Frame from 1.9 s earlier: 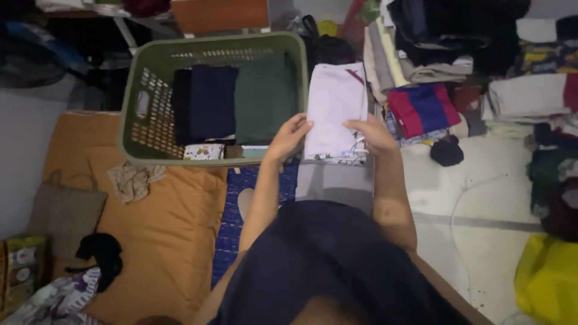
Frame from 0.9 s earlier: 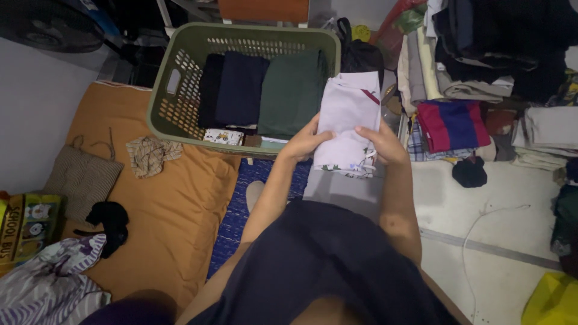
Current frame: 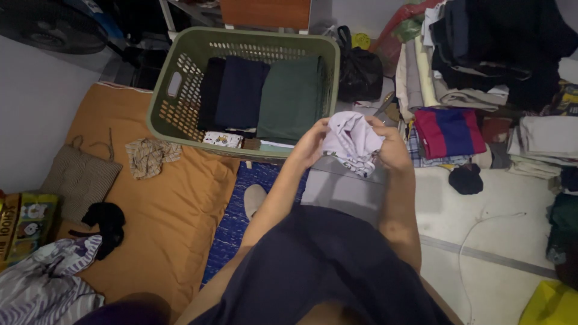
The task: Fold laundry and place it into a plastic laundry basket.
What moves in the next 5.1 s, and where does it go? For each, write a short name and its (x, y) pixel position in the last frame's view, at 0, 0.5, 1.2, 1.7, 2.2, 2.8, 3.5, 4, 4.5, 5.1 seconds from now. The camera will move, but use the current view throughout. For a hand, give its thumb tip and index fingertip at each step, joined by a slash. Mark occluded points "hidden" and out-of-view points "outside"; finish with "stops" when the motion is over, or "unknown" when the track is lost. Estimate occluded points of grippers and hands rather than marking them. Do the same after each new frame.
pale lilac floral garment: (351, 143) (347, 154) (350, 136) (350, 139) (332, 142) (301, 156) (244, 181) (233, 202) (210, 218) (253, 176)
left hand: (330, 127)/(339, 119) (337, 137)/(338, 132) (331, 133)/(326, 119) (323, 126)/(325, 123) (324, 129)/(325, 122) (293, 146)/(297, 137) (220, 152)/(229, 149) (220, 209)/(217, 164) (187, 208)/(188, 194) (149, 202)/(138, 193)
right hand: (361, 137)/(355, 126) (357, 154)/(351, 157) (374, 124)/(368, 114) (359, 143)/(371, 111) (347, 145)/(343, 137) (308, 161)/(302, 147) (251, 183)/(250, 177) (248, 199)/(243, 187) (220, 218)/(221, 205) (267, 185)/(264, 173)

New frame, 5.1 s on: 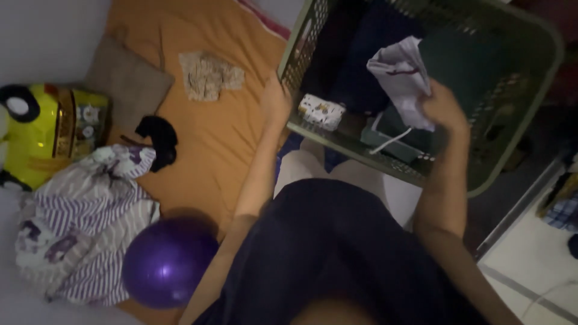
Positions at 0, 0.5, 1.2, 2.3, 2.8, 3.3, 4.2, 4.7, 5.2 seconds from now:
pale lilac floral garment: (404, 83) (334, 127) (319, 122) (317, 120) (310, 117) (322, 117) (334, 113) (389, 74) (389, 74)
green plastic laundry basket: (417, 77) (415, 91) (401, 92) (397, 87) (395, 90) (397, 88) (417, 77) (404, 76) (405, 77)
left hand: (285, 82)/(274, 69) (283, 86)/(277, 74) (277, 91)/(268, 73) (272, 89)/(263, 71) (274, 89)/(265, 71) (274, 86)/(266, 69) (283, 80)/(275, 67) stops
right hand: (422, 98)/(418, 83) (346, 127)/(345, 123) (330, 121)/(331, 115) (338, 128)/(340, 126) (311, 130)/(307, 108) (325, 131)/(332, 110) (351, 118)/(349, 111) (505, 124)/(531, 110) (502, 122)/(522, 121)

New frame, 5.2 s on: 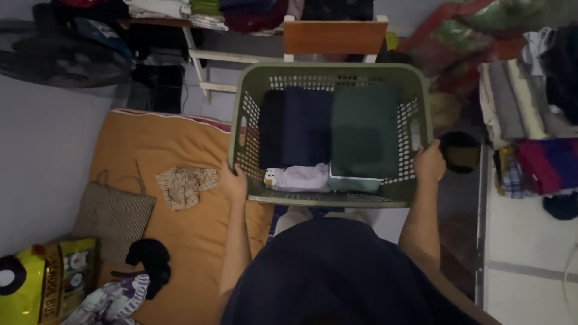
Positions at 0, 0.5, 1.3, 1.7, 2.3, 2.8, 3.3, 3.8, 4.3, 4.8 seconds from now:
green plastic laundry basket: (331, 135) (328, 126) (327, 98) (331, 93) (333, 92) (329, 90) (328, 90) (328, 91) (326, 94) (326, 97)
left hand: (236, 163)/(227, 156) (228, 152)/(219, 147) (328, 139)/(320, 125) (338, 137)/(338, 123) (334, 136)/(332, 117) (330, 136)/(329, 117) (329, 136)/(329, 118) (329, 138)/(328, 119) (327, 140)/(326, 124) (328, 141)/(327, 125)
right hand: (420, 148)/(434, 143) (420, 137)/(431, 124) (412, 114)/(424, 106) (414, 111)/(424, 105) (408, 114)/(416, 105) (446, 133)/(445, 126) (522, 123)/(521, 116) (577, 107)/outside (528, 121)/(544, 113) (538, 138)/(569, 130)

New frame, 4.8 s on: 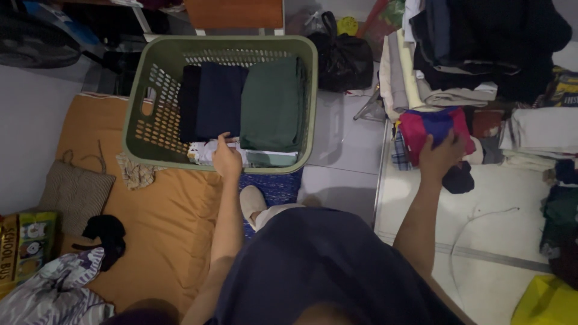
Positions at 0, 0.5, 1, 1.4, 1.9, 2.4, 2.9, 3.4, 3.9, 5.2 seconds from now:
pink and blue striped garment: (435, 134) (439, 133) (440, 132) (443, 132) (442, 136) (441, 138) (437, 137) (437, 143) (404, 141) (274, 125)
green plastic laundry basket: (222, 104) (221, 105) (221, 105) (223, 105) (224, 108) (221, 109) (220, 109) (218, 108) (203, 111) (164, 124)
left hand: (230, 148)/(228, 132) (229, 148)/(227, 133) (229, 147)/(228, 133) (231, 146)/(229, 132) (233, 145)/(233, 133) (233, 144)/(235, 134) (234, 145)/(237, 136) (233, 145)/(237, 137) (234, 146)/(239, 138) (270, 167)/(273, 154)
right hand: (427, 134)/(452, 126) (442, 144)/(476, 145) (439, 145)/(478, 152) (446, 143)/(463, 150) (443, 138)/(461, 145) (439, 142)/(467, 145) (441, 142)/(460, 142) (449, 148)/(455, 133) (428, 143)/(431, 127) (328, 121)/(326, 101)

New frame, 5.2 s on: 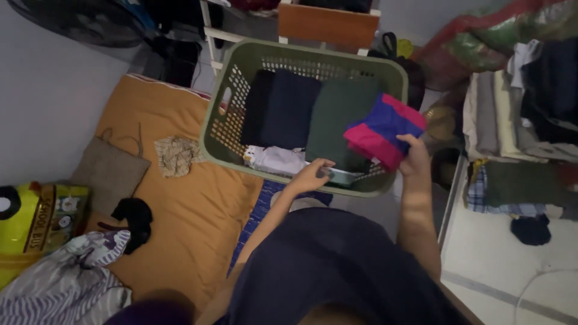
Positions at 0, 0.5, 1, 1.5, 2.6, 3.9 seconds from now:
pink and blue striped garment: (386, 131) (354, 144) (352, 145) (344, 125) (334, 137) (299, 175)
green plastic laundry basket: (305, 117) (305, 117) (305, 117) (305, 117) (305, 117) (254, 144)
left hand: (325, 174)/(330, 162) (335, 161)/(340, 157) (333, 148)/(339, 147) (346, 152)/(343, 127) (322, 149)/(327, 134) (251, 152)/(244, 128)
right hand: (399, 136)/(398, 116) (367, 147)/(365, 135) (367, 146)/(367, 138) (330, 152)/(351, 121) (339, 145)/(342, 130) (308, 172)/(297, 160)

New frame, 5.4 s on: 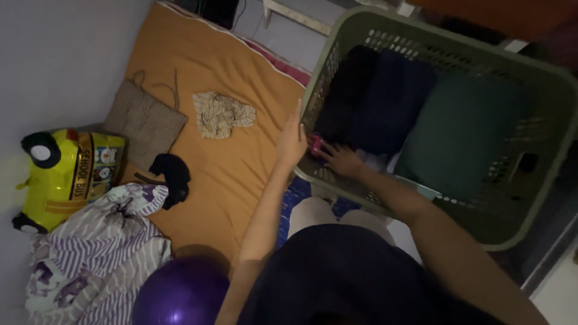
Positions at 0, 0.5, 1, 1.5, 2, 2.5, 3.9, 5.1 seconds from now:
pink and blue striped garment: (320, 147) (325, 150) (328, 151) (329, 151) (330, 151) (338, 153) stops
green plastic laundry basket: (435, 128) (456, 132) (461, 130) (456, 131) (440, 127) (430, 131) (423, 120) (424, 119)
left hand: (302, 125)/(296, 97) (302, 126)/(299, 98) (302, 126)/(298, 98) (300, 126)/(297, 97) (295, 124)/(290, 96) (294, 121)/(289, 95) (295, 115)/(289, 91) (294, 113)/(289, 88)
right hand: (325, 166)/(317, 150) (325, 164)/(314, 151) (339, 163)/(320, 156) (337, 155)/(316, 151) (343, 168)/(329, 152) (371, 132)/(371, 119) (510, 131)/(523, 136) (511, 131)/(527, 135)

